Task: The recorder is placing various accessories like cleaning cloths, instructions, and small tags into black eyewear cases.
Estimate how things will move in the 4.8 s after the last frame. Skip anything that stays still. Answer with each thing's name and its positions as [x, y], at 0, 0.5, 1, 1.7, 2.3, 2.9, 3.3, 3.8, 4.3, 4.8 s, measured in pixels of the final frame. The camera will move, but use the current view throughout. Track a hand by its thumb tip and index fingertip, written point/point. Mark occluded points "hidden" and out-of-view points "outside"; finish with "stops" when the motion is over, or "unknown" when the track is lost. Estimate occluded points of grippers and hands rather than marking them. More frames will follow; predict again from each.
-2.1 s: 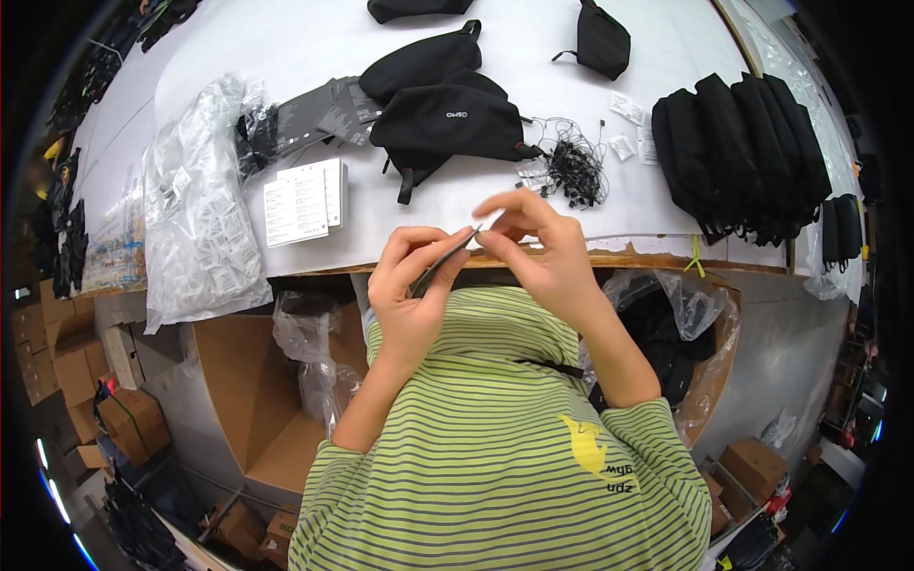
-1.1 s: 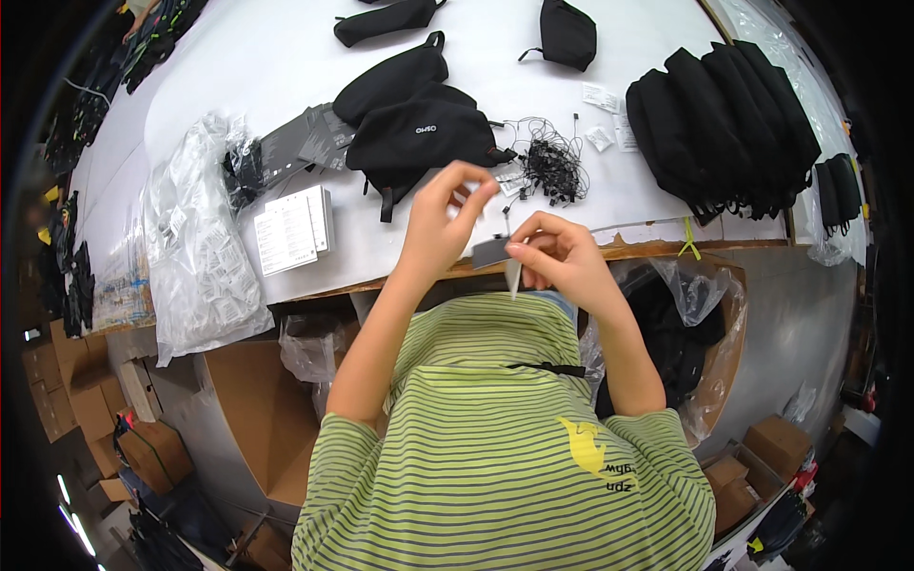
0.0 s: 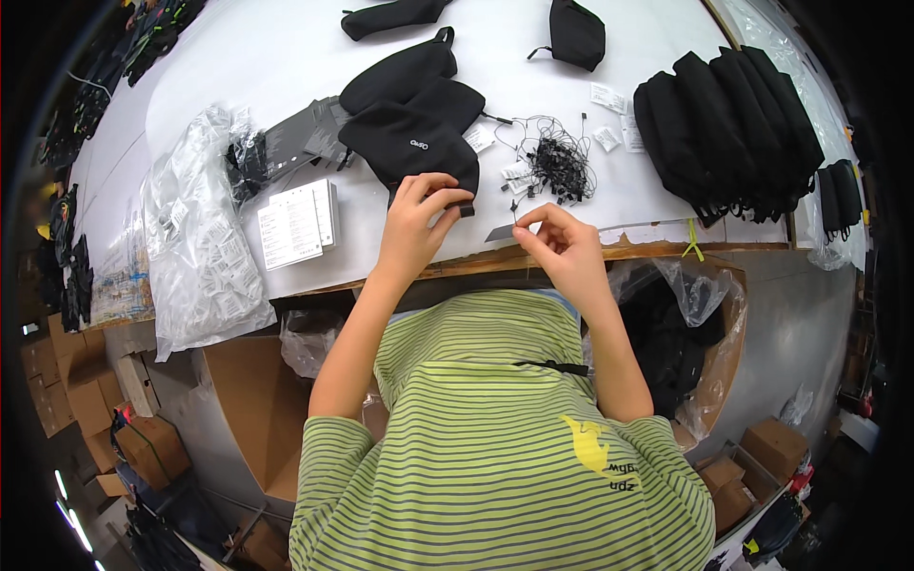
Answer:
black zippered eyewear case: [410, 150] [421, 173] [422, 179] [438, 182] [435, 188] [452, 192] [467, 224] [464, 246] [460, 275] [426, 232]
dark folded instruction tag: [503, 234] [473, 251] [479, 248] [512, 231] [515, 268] [517, 294] hidden hidden hidden [480, 289]
thin black tag string: [514, 217] [499, 226] [478, 238] hidden hidden hidden hidden hidden hidden [487, 237]
left hand: [456, 212]/[464, 196] [445, 252]/[441, 243] [443, 258]/[442, 252] [512, 260]/[506, 264] [500, 268]/[490, 260] [485, 277]/[482, 256] [456, 259]/[465, 244] [451, 268]/[464, 252] [440, 314]/[454, 288] [424, 265]/[402, 260]
right hand: [518, 235]/[521, 233] [468, 259]/[470, 248] [520, 225]/[512, 218] [533, 245]/[521, 230] [513, 255]/[501, 255] [479, 218]/[477, 201] [512, 218]/[506, 206] [494, 233]/[492, 232] [475, 249]/[467, 249] [487, 295]/[485, 285]

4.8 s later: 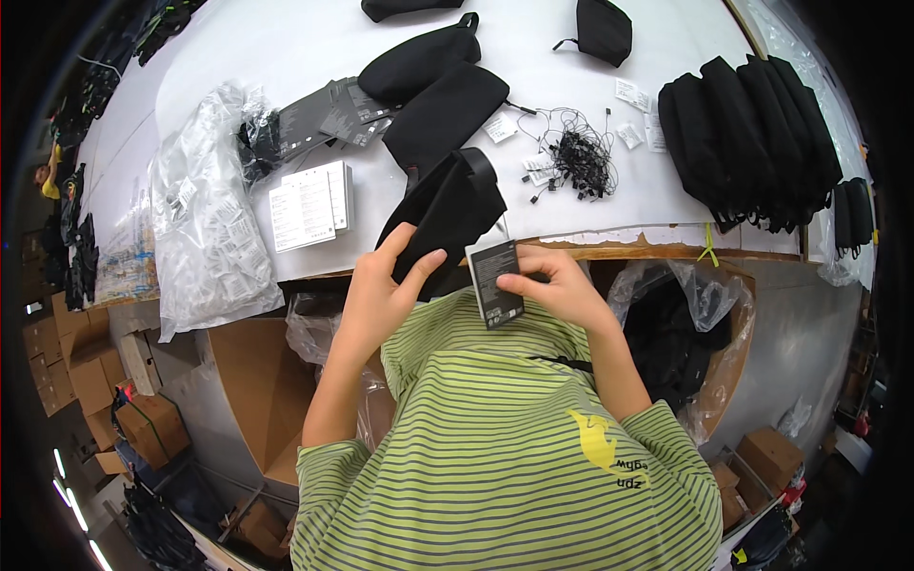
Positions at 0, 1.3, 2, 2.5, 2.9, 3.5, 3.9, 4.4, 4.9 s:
black zippered eyewear case: [443, 221] [484, 317] [515, 305] [533, 253] [448, 202] [466, 248] [480, 261] [430, 215] [437, 198]
dark folded instruction tag: [494, 281] [566, 154] hidden hidden hidden hidden hidden hidden hidden
small white sachet: [501, 128] [501, 128] [501, 128] [533, 153] [461, 195] hidden hidden hidden hidden
left hand: [439, 255]/[417, 248] [475, 354]/[466, 332] [522, 254]/[517, 242] [521, 150]/[514, 146] [388, 223]/[390, 173] [457, 227]/[458, 211] [482, 236]/[479, 223] [398, 175]/[426, 170] [387, 187]/[415, 176]
right hand: [502, 288]/[499, 277] [576, 158]/[570, 184] [545, 321]/[556, 306] [577, 293]/[585, 279] [513, 258]/[518, 239] [511, 174]/[484, 170] [527, 178]/[534, 160] [488, 274]/[497, 265] [495, 279]/[479, 239]

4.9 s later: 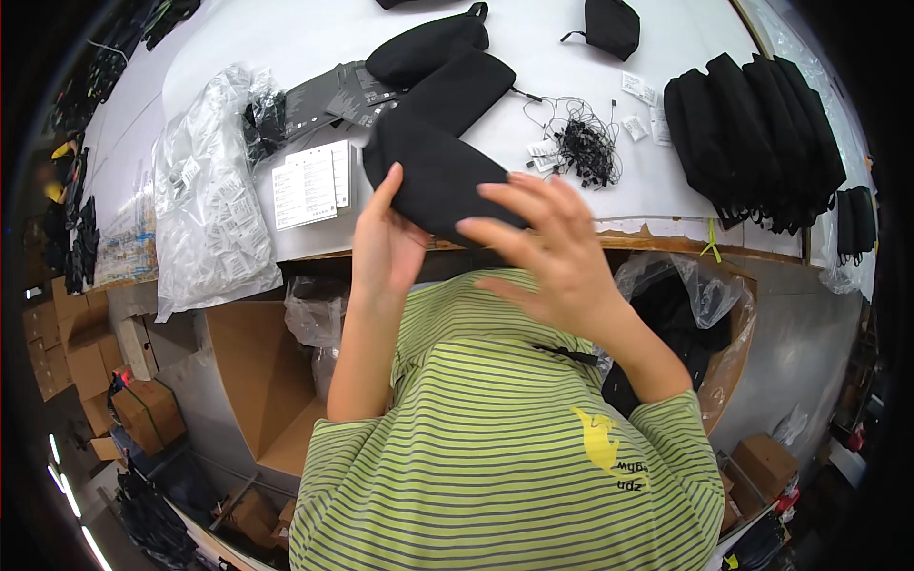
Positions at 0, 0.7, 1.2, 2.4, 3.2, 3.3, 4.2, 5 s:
black zippered eyewear case: [443, 178] [497, 229] [743, 108] hidden hidden hidden hidden hidden
dark folded instruction tag: hidden [319, 178] [319, 178] [315, 225] [347, 226] [345, 228] [420, 245] [451, 245]
thin black tag string: hidden hidden hidden [553, 121] [555, 99] [542, 86] [556, 104] [561, 115]
left hand: [394, 164]/[422, 156] [431, 246]/[425, 204] [333, 196]/[312, 162] [300, 234]/[286, 223] [358, 232]/[343, 212] [357, 233]/[344, 214] [448, 261]/[423, 231] [485, 269]/[454, 232]
right hand: [499, 260]/[485, 216] [559, 244]/[535, 193] [793, 191]/[801, 150] [557, 128]/[565, 122] [551, 93]/[560, 94] [541, 79]/[550, 77] [555, 96]/[554, 94] [562, 119]/[570, 121]

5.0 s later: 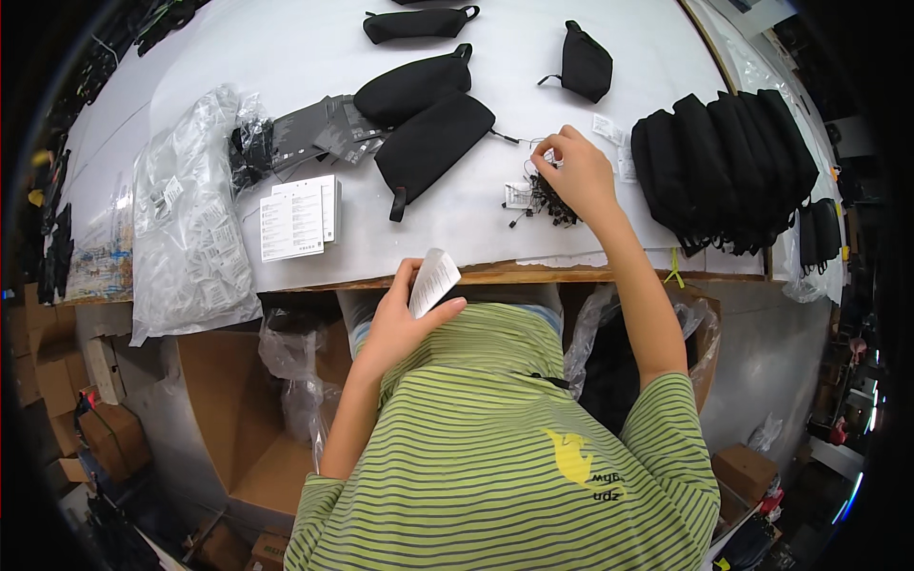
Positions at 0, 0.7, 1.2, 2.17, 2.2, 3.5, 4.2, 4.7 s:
black zippered eyewear case: [433, 146] [433, 146] [433, 146] [433, 146] [433, 146] [433, 146] [442, 201] [441, 204]
dark folded instruction tag: [433, 281] [434, 273] [419, 264] [439, 283] [439, 284] [467, 276] [479, 251] [476, 261]
thin black tag string: [536, 157] [544, 140] [585, 117] [467, 249] [467, 249] [465, 255] [470, 257] [473, 258]
left hand: [465, 304]/[432, 269] [470, 301]/[431, 256] [440, 273]/[428, 253] [448, 272]/[435, 258] [449, 274]/[435, 260] [409, 226]/[395, 220] [441, 274]/[441, 265] [435, 269]/[432, 264]
right hand: [536, 161]/[543, 163] [547, 129]/[553, 130] [599, 75]/[602, 75] [473, 259]/[478, 249] [472, 261]/[477, 249] [474, 270]/[473, 273] [464, 279]/[462, 269] [505, 255]/[507, 249]

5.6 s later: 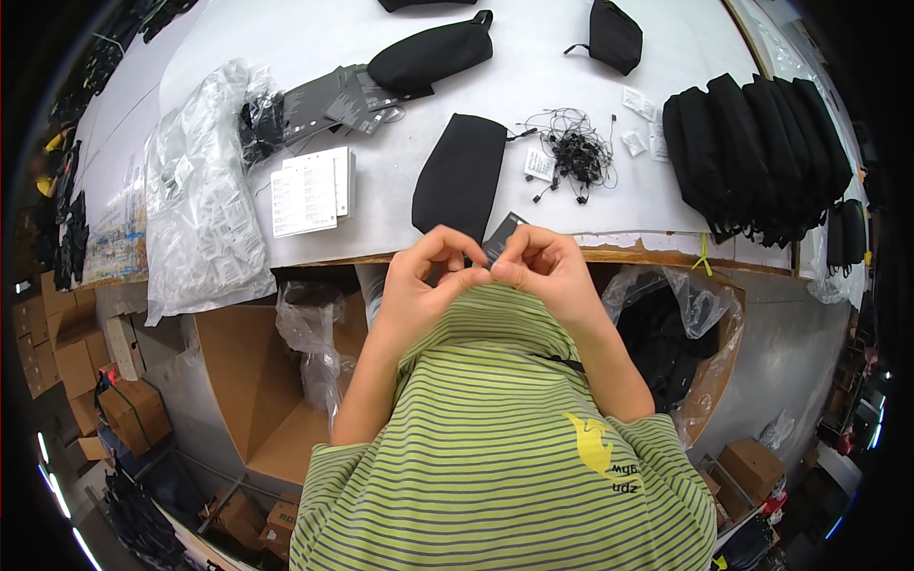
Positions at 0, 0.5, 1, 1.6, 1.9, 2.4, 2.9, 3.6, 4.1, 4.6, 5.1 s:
black zippered eyewear case: [460, 177] [461, 196] [495, 236] [471, 250] [454, 228] [440, 271] [488, 310] [540, 304] [532, 310] [557, 265] [468, 214]
dark folded instruction tag: [504, 237] [531, 293] [538, 273] [546, 246] [550, 232] [642, 183] [585, 169] hidden hidden hidden hidden
small white sachet: [540, 164] [540, 164] [540, 164] [540, 164] [540, 164] [540, 164] [540, 164] [540, 164] [535, 163] [563, 221] hidden
left hand: [484, 273]/[476, 265] [528, 334]/[522, 325] [464, 256]/[473, 246] [453, 264]/[454, 249] [429, 250]/[417, 240] [414, 293]/[398, 277] [465, 337]/[456, 315] [504, 313]/[507, 302] [549, 179]/[537, 160] [542, 220]/[537, 187] [471, 224]/[457, 189]
right hand: [494, 267]/[505, 268] [500, 206]/[493, 219] [532, 239]/[542, 233] [549, 250]/[527, 205] [534, 245]/[537, 225] [646, 193]/[639, 185] [580, 161]/[583, 192] [528, 286]/[541, 287] [550, 339]/[562, 320] [581, 296]/[590, 281] [569, 233]/[560, 245]

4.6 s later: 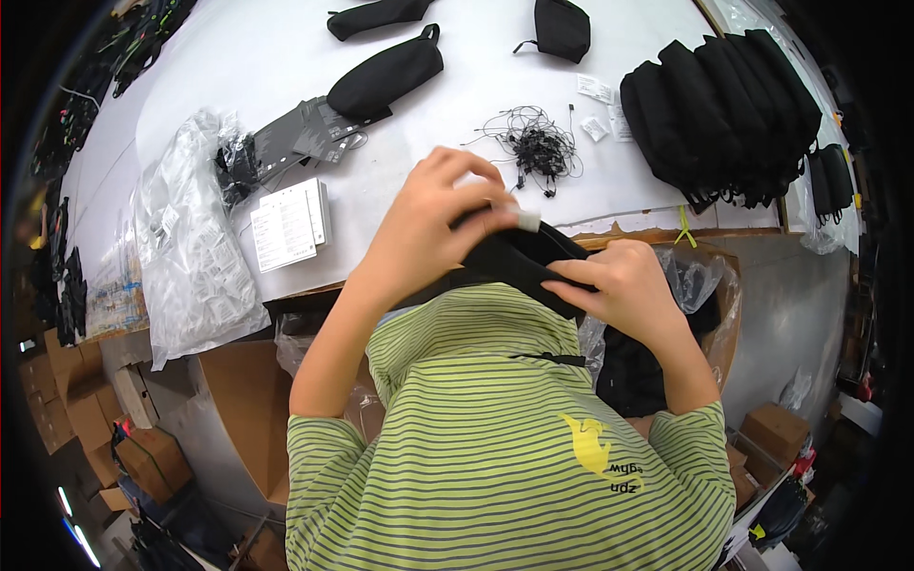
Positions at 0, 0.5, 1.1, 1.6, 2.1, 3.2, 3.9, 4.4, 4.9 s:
black zippered eyewear case: [517, 260] [431, 225] [486, 276] [404, 224] [468, 227] [777, 92] hidden hidden hidden
dark folded instruction tag: hidden hidden hidden hidden [284, 226] [284, 226] [291, 227] [341, 238] [370, 242]
thin black tag string: hidden hidden hidden hidden hidden hidden [517, 135] [487, 112] [515, 93]
left hand: [502, 220]/[493, 189] [435, 234]/[421, 204] [486, 255]/[489, 240] [382, 192]/[403, 187] [395, 230]/[389, 202] [275, 227]/[237, 218] [265, 225]/[250, 228] [310, 221]/[309, 203] [392, 242]/[376, 211]
right hand: [556, 288]/[563, 271] [527, 227]/[522, 241] [531, 197]/[538, 188] [490, 312]/[493, 298] [515, 262]/[503, 208] [798, 130]/[797, 97] [517, 139]/[516, 129] [481, 99]/[485, 94] [525, 62]/[529, 67]

